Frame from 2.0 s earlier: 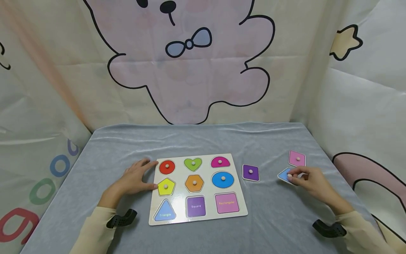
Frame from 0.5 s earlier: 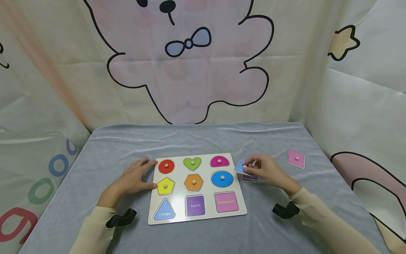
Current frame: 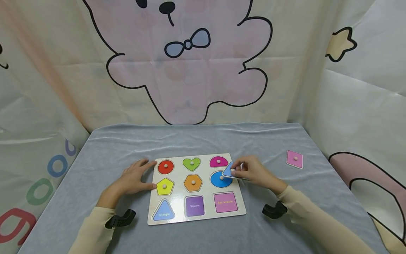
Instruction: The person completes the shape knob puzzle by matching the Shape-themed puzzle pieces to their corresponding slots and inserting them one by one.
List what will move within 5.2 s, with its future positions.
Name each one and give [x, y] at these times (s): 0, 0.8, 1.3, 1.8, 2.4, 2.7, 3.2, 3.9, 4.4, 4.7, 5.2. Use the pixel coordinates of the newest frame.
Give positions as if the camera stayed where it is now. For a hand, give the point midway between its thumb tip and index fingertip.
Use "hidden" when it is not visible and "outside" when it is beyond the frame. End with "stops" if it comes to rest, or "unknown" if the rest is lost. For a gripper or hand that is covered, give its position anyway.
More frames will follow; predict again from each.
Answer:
blue triangle puzzle piece: [231, 171] [217, 175] [204, 180] [192, 181] [175, 193] [169, 201] [163, 208] stops
right hand: [234, 174] [219, 178] [206, 183] [194, 184] [176, 197] [170, 204] [165, 211] [164, 214] [163, 215] [165, 212] [169, 206]

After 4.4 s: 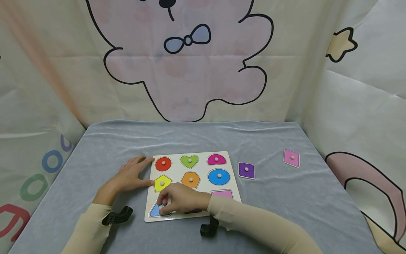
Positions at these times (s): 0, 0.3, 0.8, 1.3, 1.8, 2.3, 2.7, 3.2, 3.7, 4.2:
right hand: [161, 212] [162, 210] [166, 204] [172, 198] [182, 192] [198, 180] [212, 173] [226, 169] [237, 166] [247, 164]

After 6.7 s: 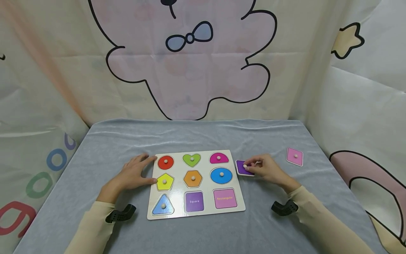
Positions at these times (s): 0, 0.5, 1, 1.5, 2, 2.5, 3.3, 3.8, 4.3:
purple square puzzle piece: [245, 168] [240, 170] [232, 173] [226, 175] [218, 179] [210, 184] [200, 193] [194, 198] [194, 200]
right hand: [248, 168] [243, 171] [235, 174] [228, 177] [220, 180] [212, 186] [201, 195] [195, 200] [196, 202]

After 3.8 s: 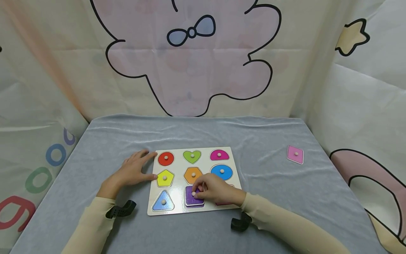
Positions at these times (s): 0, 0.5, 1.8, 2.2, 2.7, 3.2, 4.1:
right hand: [196, 198] [196, 199] [195, 199] [198, 194] [210, 182] [222, 176] [247, 161]

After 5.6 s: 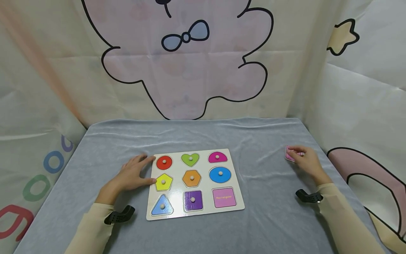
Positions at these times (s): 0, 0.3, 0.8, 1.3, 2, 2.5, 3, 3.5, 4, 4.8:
pink rectangle puzzle piece: [293, 155] [293, 155] [293, 156] [293, 155] [289, 153] [281, 154] [275, 156] [268, 156] [261, 159] [250, 166]
right hand: [292, 150] [298, 150] [299, 153] [298, 154] [296, 153] [288, 154] [282, 157] [275, 159] [268, 161] [257, 168]

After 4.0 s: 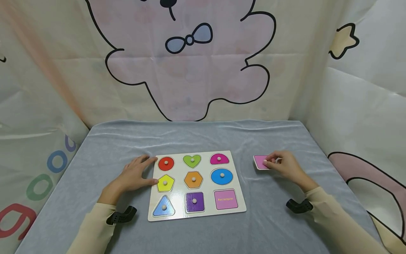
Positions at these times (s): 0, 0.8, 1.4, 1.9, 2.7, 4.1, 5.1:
pink rectangle puzzle piece: [263, 162] [253, 169] [246, 177] [240, 182] [228, 194] [225, 198] hidden
right hand: [269, 164] [258, 171] [250, 179] [244, 183] [231, 195] [228, 202] unknown

